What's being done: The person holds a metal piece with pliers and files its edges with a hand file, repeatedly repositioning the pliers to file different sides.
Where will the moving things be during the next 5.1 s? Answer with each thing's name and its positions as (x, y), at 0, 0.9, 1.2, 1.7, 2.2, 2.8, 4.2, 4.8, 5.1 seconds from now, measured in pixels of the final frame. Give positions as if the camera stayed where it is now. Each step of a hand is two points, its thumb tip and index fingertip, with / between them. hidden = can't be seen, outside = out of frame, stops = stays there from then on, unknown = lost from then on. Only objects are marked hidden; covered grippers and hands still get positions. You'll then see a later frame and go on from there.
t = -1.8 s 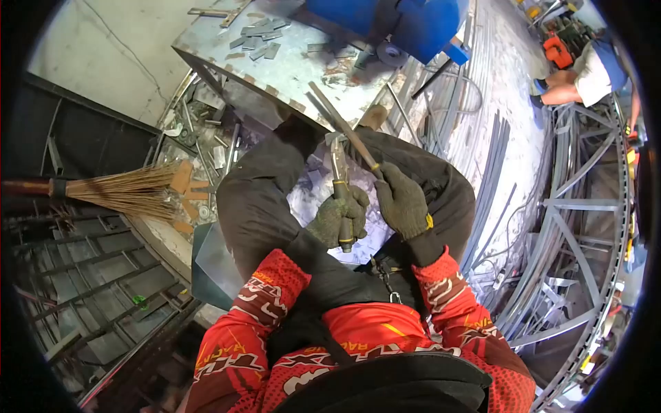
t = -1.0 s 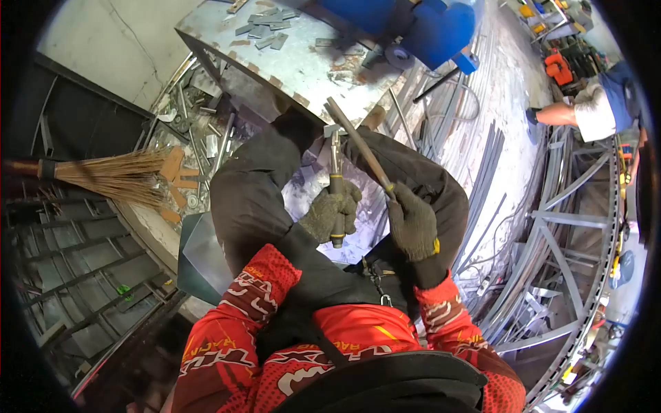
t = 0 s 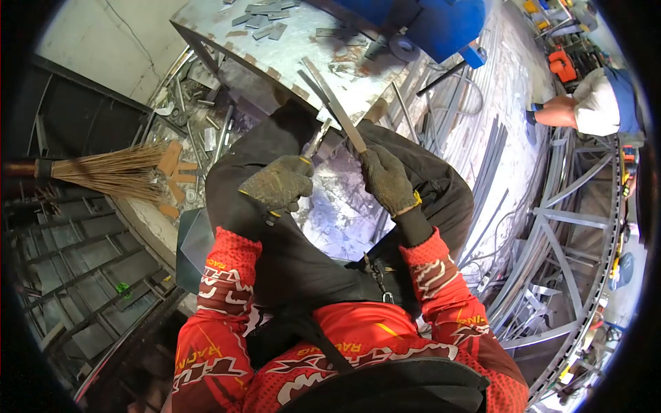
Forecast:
hand file: (342, 118) (358, 141) (354, 137) (350, 143) (365, 145) (352, 149) (447, 147) (430, 150) (409, 128)
locking pliers: (306, 160) (313, 165) (311, 165) (312, 164) (312, 163) (312, 164) (371, 239) (349, 209) (343, 191)
small flat metal piece: (328, 120) (336, 125) (335, 125) (335, 124) (334, 123) (334, 123) (412, 183) (383, 156) (369, 139)
left hand: (309, 188)/(314, 178) (317, 197)/(317, 186) (312, 195)/(317, 185) (312, 194)/(318, 187) (312, 195)/(316, 187) (313, 192)/(315, 186) (360, 238)/(382, 247) (342, 190)/(357, 209) (358, 212)/(352, 182)
right hand: (367, 156)/(363, 162) (377, 181)/(378, 180) (369, 183)/(370, 180) (368, 181)/(366, 185) (377, 183)/(375, 190) (370, 189)/(367, 196) (413, 197)/(411, 189) (385, 200)/(387, 184) (366, 174)/(372, 159)

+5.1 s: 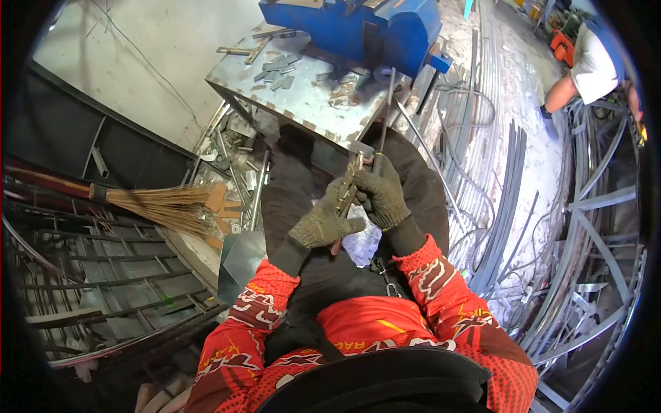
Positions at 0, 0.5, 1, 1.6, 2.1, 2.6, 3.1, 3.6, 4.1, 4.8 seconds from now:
hand file: (384, 132) (392, 169) (395, 166) (368, 167) (346, 149) (388, 143) (363, 168) (370, 168) (364, 172) (345, 143)
locking pliers: (346, 194) (311, 170) (305, 157) (309, 160) (314, 168) (311, 161) stops
small flat metal piece: (360, 150) (343, 150) (344, 151) (347, 152) (351, 163) (348, 154) stops
left hand: (359, 209)/(354, 188) (302, 182)/(311, 166) (301, 166)/(302, 157) (319, 173)/(307, 163) (317, 180)/(306, 169) stops
right hand: (355, 173)/(362, 163) (389, 209)/(393, 199) (393, 205)/(397, 191) (376, 206)/(384, 188) (359, 180)/(367, 173) (392, 189)/(402, 171) (385, 217)/(378, 184) (386, 218)/(382, 184) (379, 217)/(380, 184) (362, 185)/(360, 155)

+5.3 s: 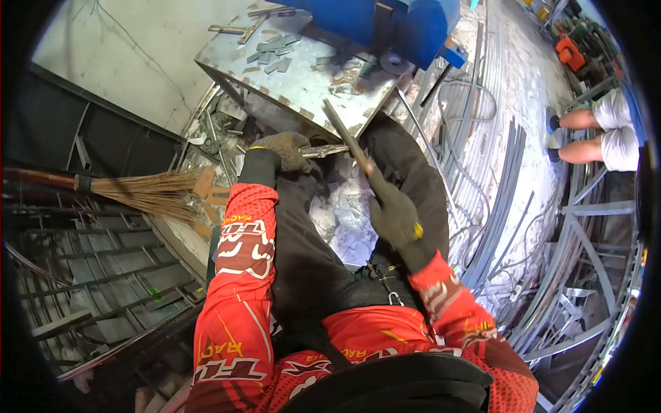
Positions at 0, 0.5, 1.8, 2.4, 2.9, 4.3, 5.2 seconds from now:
hand file: (356, 151) (370, 173) (336, 119) (354, 149) (363, 156) (373, 179) (358, 123)
right hand: (374, 198)/(374, 165) (387, 220)/(387, 187) (357, 164)/(353, 132) (373, 198)/(371, 166) (378, 203)/(378, 173) (390, 225)/(386, 193) (370, 171)/(370, 139)

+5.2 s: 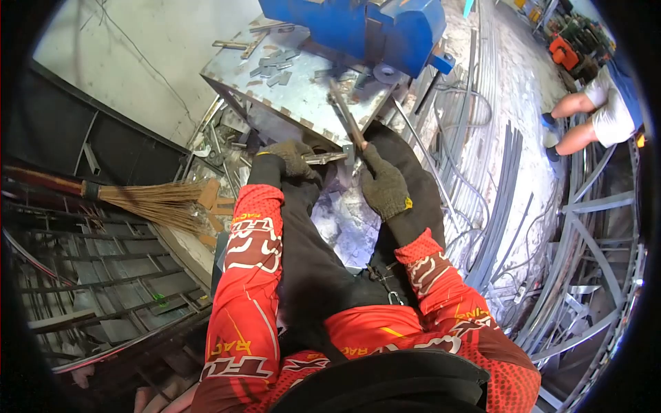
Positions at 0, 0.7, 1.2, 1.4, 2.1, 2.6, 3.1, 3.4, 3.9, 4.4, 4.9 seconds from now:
hand file: (354, 129) (349, 153) (359, 121) (404, 156) (387, 167) (359, 135) (381, 174) (372, 166) (378, 156) (364, 158) (373, 168)
locking pliers: (311, 159) (310, 159) (304, 150) (311, 145) (356, 191) (352, 187) (354, 183) (348, 163) (357, 180) (329, 170) (341, 185)
small flat metal piece: (348, 155) (348, 158) (341, 139) (316, 101) (339, 149) (335, 147) (344, 142) (356, 130) (371, 147) (325, 126) (326, 140)
left hand: (312, 179)/(310, 162) (312, 179)/(311, 161) (306, 170)/(304, 150) (327, 160)/(323, 154) (369, 187)/(372, 195) (362, 179)/(367, 190) (365, 183)/(351, 174) (361, 175)/(346, 161) (366, 194)/(369, 166) (350, 181)/(340, 165) (339, 168)/(350, 173)
right hand: (367, 174)/(365, 144) (368, 195)/(364, 164) (371, 167)/(374, 138) (403, 195)/(413, 170) (403, 208)/(405, 186) (380, 170)/(378, 145) (387, 205)/(389, 185) (382, 188)/(372, 171) (383, 173)/(374, 161) (367, 198)/(369, 173) (386, 212)/(391, 185)

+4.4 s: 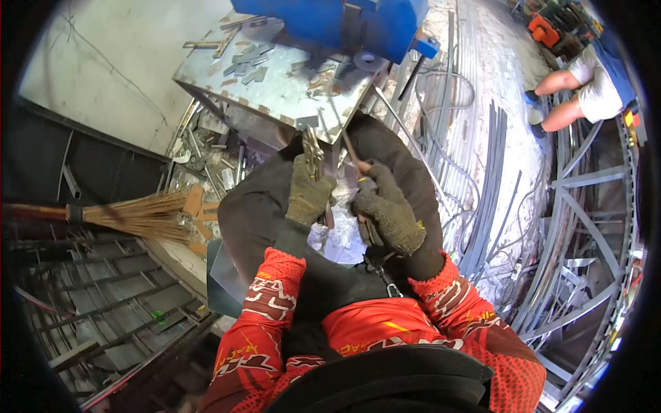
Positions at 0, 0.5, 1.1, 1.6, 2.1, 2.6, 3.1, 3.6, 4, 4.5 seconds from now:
hand file: (352, 154) (361, 162) (330, 138) (321, 129) (319, 126) (330, 152) (354, 175) (353, 159) (324, 143) (333, 131)
locking pliers: (315, 167) (329, 182) (328, 183) stops
small flat metal piece: (307, 122) (309, 137) (312, 139) (310, 138) (310, 138) (309, 139) (314, 139) (308, 141) (307, 138) (318, 141)
left hand: (337, 177)/(325, 161) (325, 165)/(337, 169) (331, 170)/(340, 173) (332, 168)/(340, 171) (333, 168)/(341, 177) (330, 171)/(341, 174) (322, 171)/(341, 175) (332, 177)/(338, 179) (335, 175)/(334, 180) (339, 177)/(338, 181)
right hand: (359, 195)/(358, 168) (378, 207)/(381, 179) (349, 180)/(350, 156) (339, 168)/(340, 146) (338, 168)/(340, 143) (354, 192)/(354, 169) (369, 218)/(370, 194) (372, 205)/(374, 176) (348, 186)/(346, 161) (347, 172)/(350, 148)

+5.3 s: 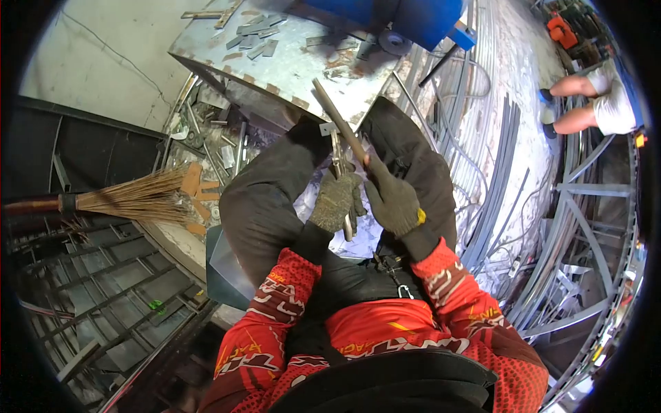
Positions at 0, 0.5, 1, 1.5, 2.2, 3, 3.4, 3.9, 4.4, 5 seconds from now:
hand file: (350, 136) (357, 127) (349, 119) (343, 122) (347, 123) (381, 138) (384, 151) (340, 87) hidden hidden
locking pliers: (341, 180) (343, 181) (343, 181) (342, 179) (342, 176) (337, 192) (343, 181) (299, 136) (271, 55) (267, 55)
small flat metal piece: (329, 128) (337, 130) (336, 130) (332, 128) (331, 126) (325, 134) (317, 115) (274, 81) hidden hidden
left hand: (357, 175)/(354, 175) (359, 178)/(355, 170) (358, 177)/(357, 171) (354, 176)/(353, 169) (355, 176)/(351, 165) (355, 190)/(349, 175) (352, 171)/(350, 167) (292, 118)/(319, 136) (277, 58)/(282, 48) (284, 63)/(286, 55)
right hand: (368, 183)/(370, 156) (371, 175)/(375, 146) (366, 165)/(367, 140) (362, 169)/(364, 141) (365, 167)/(366, 139) (387, 177)/(397, 150) (394, 187)/(400, 166) (355, 116)/(360, 105) (291, 88)/(298, 66) (281, 69)/(279, 49)

